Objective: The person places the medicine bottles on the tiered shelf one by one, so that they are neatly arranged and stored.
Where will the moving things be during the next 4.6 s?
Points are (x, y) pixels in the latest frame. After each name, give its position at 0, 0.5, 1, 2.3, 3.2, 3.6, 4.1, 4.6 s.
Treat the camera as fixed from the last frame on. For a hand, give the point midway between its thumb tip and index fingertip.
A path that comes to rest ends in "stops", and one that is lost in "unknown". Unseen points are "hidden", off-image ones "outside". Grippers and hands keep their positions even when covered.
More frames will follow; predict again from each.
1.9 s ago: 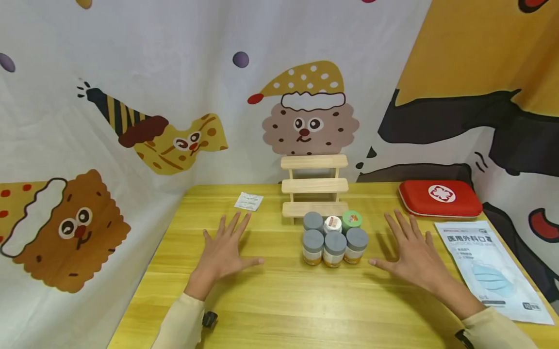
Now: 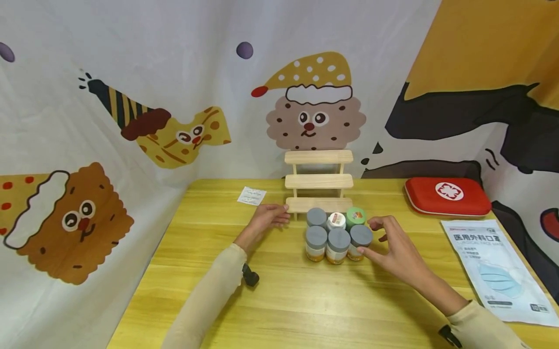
gray-capped medicine bottle: (359, 242) (359, 242) (360, 241) (371, 197) (345, 157) (330, 150) (314, 145) (304, 141)
right hand: (367, 237) (364, 236) (364, 237) (377, 189) (351, 144) (335, 137) (319, 132) (306, 128)

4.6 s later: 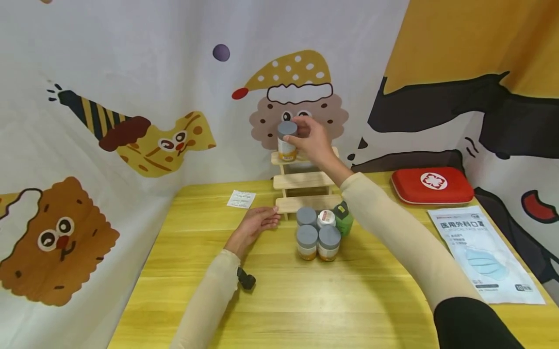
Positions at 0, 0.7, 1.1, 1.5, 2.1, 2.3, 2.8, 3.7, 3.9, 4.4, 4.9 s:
right hand: (289, 127) (284, 128) (289, 130) (300, 137) (312, 171) (315, 184) (326, 214) (331, 238) stops

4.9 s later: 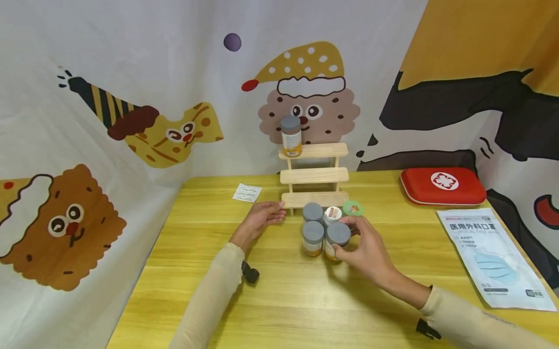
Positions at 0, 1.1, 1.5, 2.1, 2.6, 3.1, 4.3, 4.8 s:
gray-capped medicine bottle: (337, 240) (342, 218) (339, 194) (329, 163) (323, 142) (316, 138) stops
right hand: (341, 236) (347, 213) (345, 187) (332, 158) (326, 138) (319, 131) (316, 120) (319, 127)

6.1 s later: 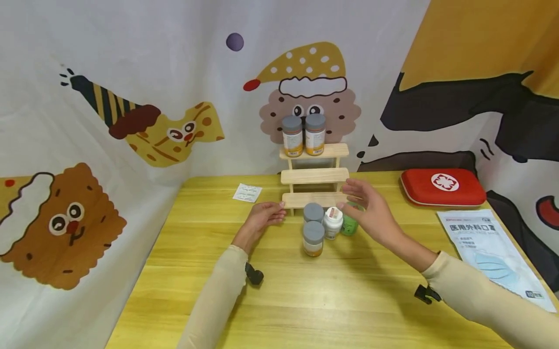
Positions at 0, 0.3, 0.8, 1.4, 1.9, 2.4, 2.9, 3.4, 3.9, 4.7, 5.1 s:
gray-capped medicine bottle: (313, 238) (313, 238) (313, 238) (313, 238) (313, 238) (313, 243) (314, 245) (322, 244) (331, 234) (346, 192) (348, 176)
right hand: (344, 192) (338, 205) (327, 224) (319, 234) (318, 235) (316, 239) (315, 244) (324, 240) (334, 229) (352, 183) (353, 168)

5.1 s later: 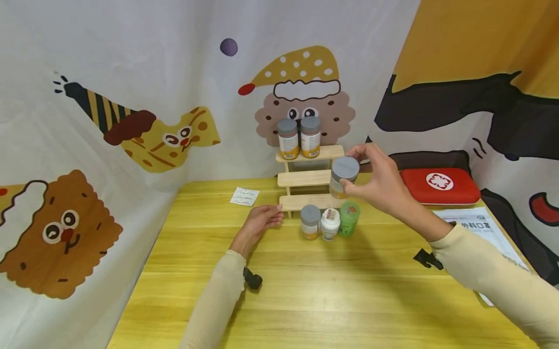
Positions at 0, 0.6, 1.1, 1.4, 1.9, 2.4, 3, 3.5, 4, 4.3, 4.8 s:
gray-capped medicine bottle: (343, 177) (341, 153) (342, 141) (339, 137) (334, 136) stops
right hand: (348, 169) (345, 142) (346, 131) (344, 127) (339, 124) (338, 120) (343, 128) (345, 146) (348, 164) (348, 177) (351, 196)

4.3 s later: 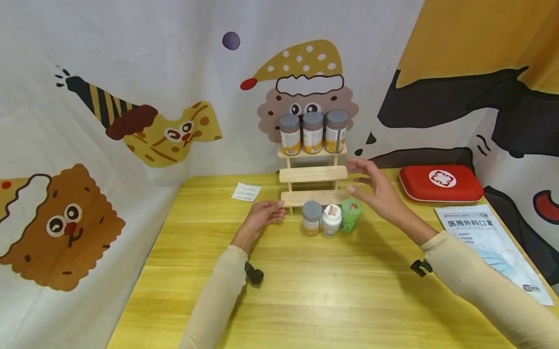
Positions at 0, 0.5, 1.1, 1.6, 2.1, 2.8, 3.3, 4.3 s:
green medicine bottle: (350, 215) (350, 215) (350, 215) (350, 215) (350, 215) (356, 208) (356, 189) (315, 167)
right hand: (351, 174) (353, 193) (354, 206) (354, 208) (354, 209) (361, 200) (360, 182) (317, 159)

